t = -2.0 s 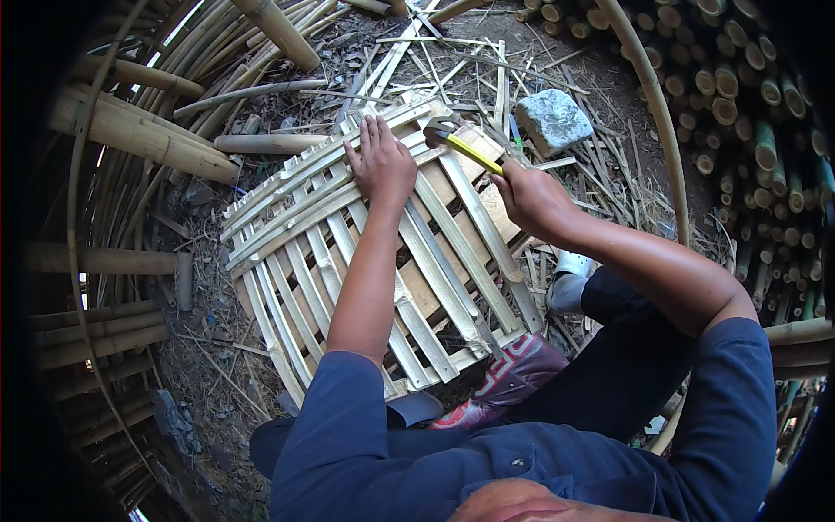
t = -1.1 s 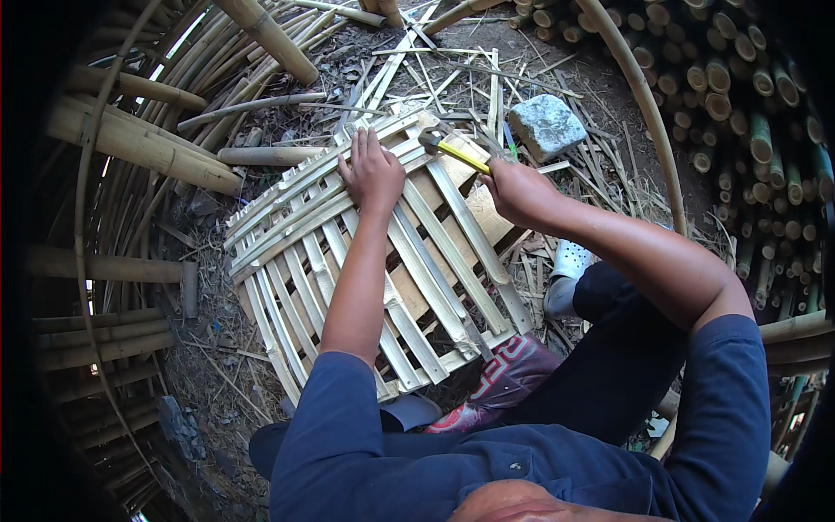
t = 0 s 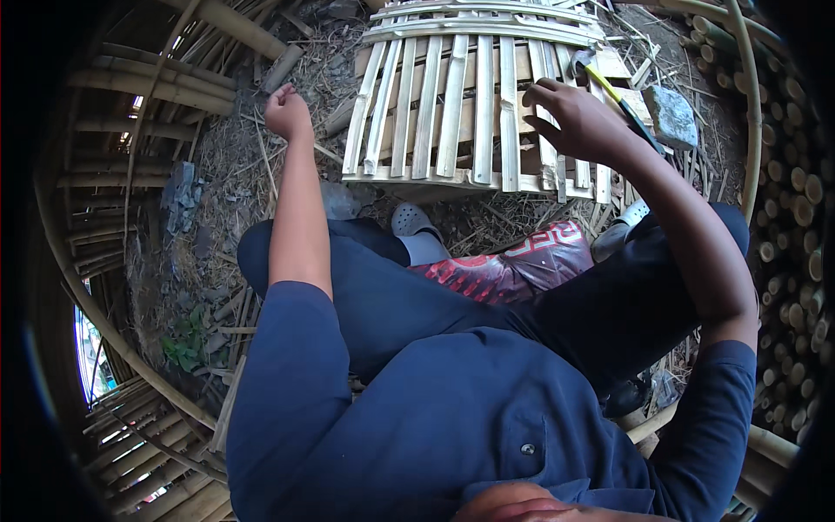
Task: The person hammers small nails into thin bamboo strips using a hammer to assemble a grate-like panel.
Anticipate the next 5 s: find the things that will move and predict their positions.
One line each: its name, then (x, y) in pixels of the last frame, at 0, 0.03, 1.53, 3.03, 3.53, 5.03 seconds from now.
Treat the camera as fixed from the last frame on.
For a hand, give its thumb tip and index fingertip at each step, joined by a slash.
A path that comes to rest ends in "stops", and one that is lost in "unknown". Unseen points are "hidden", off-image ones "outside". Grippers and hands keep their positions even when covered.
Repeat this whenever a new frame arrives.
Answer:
clear plastic bag of nails: hidden hidden (453, 86) (461, 98) (469, 95) (300, 110)
left hand: (294, 92)/(293, 82) (295, 105)/(293, 96) (434, 177)/(458, 155) (439, 110)/(439, 80) (448, 113)/(448, 84) (237, 104)/(231, 90)
right hand: (529, 117)/(530, 103) (526, 123)/(526, 108) (516, 46)/(539, 46) (468, 84)/(467, 73) (470, 58)/(474, 57) (493, 17)/(489, 40)

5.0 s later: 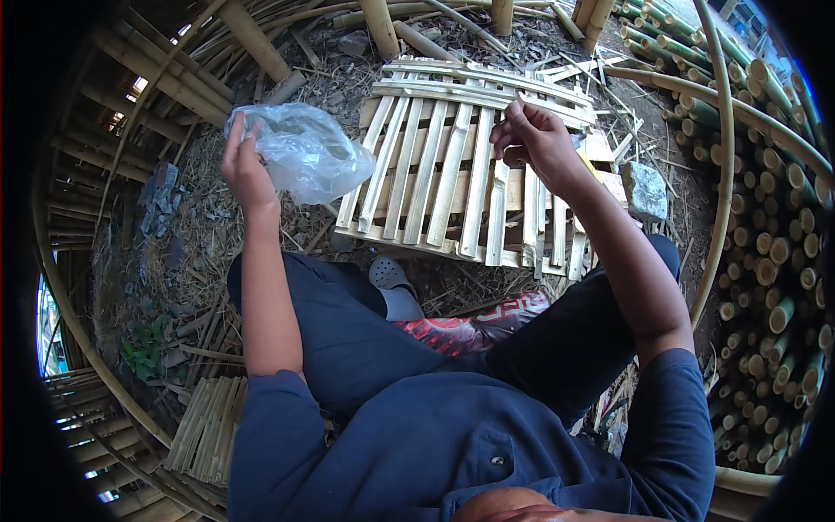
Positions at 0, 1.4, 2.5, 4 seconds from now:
claw hammer with yellow and black handle: (591, 170) (591, 170) (594, 177) (612, 147)
small metal nail: (519, 98) (487, 202) hidden hidden
left hand: (248, 131)/(243, 114) (481, 219)/(484, 197) (493, 211)/(514, 199) (547, 114)/(543, 112)
right hand: (509, 103)/(498, 123) (497, 182)/(486, 217) (598, 205)/(615, 187) (620, 158)/(624, 184)

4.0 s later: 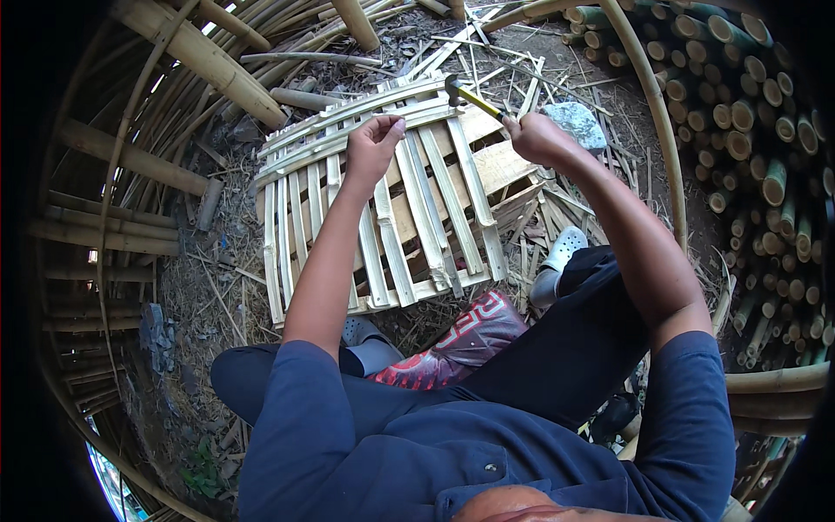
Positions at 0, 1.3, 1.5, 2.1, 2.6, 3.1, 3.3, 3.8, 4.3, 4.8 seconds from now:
left hand: (404, 124)/(404, 122) (451, 113)/(448, 109) (448, 112)/(446, 108) (446, 117)/(444, 114) stops
right hand: (505, 122)/(526, 145) (506, 119)/(531, 148) (504, 122)/(530, 148) (502, 123)/(524, 145) (501, 120)/(525, 145) (496, 127)/(515, 152) stops

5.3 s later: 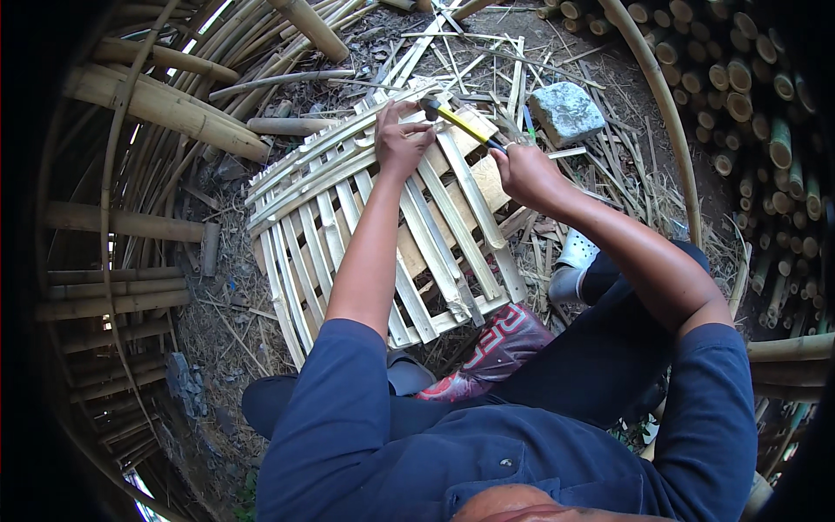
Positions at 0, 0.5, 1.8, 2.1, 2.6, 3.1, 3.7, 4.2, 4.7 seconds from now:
left hand: (431, 133)/(427, 128) (433, 132)/(428, 127) (432, 132)/(427, 126) (432, 131)/(426, 127) (432, 130)/(428, 125) (430, 131)/(425, 126) (432, 131)/(428, 126) (430, 131)/(426, 127) (412, 124)/(415, 113)

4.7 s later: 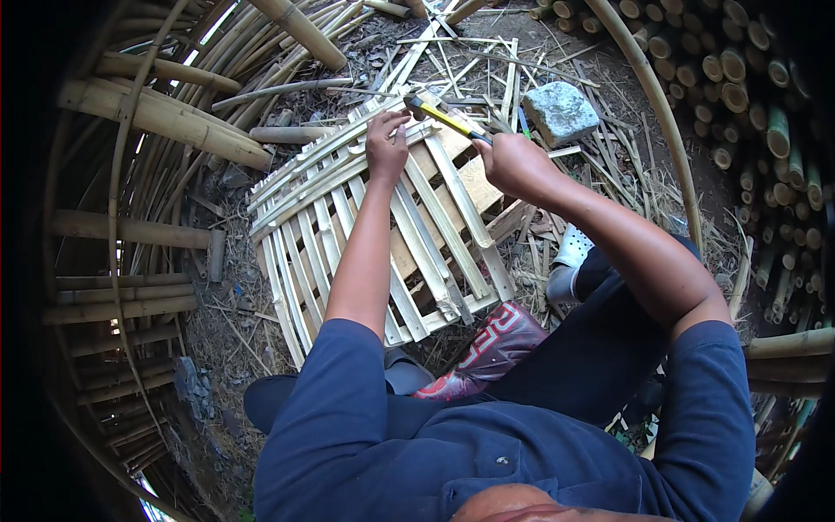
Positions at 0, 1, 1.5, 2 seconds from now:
left hand: (404, 130)/(407, 118) (396, 128)/(389, 105) stops

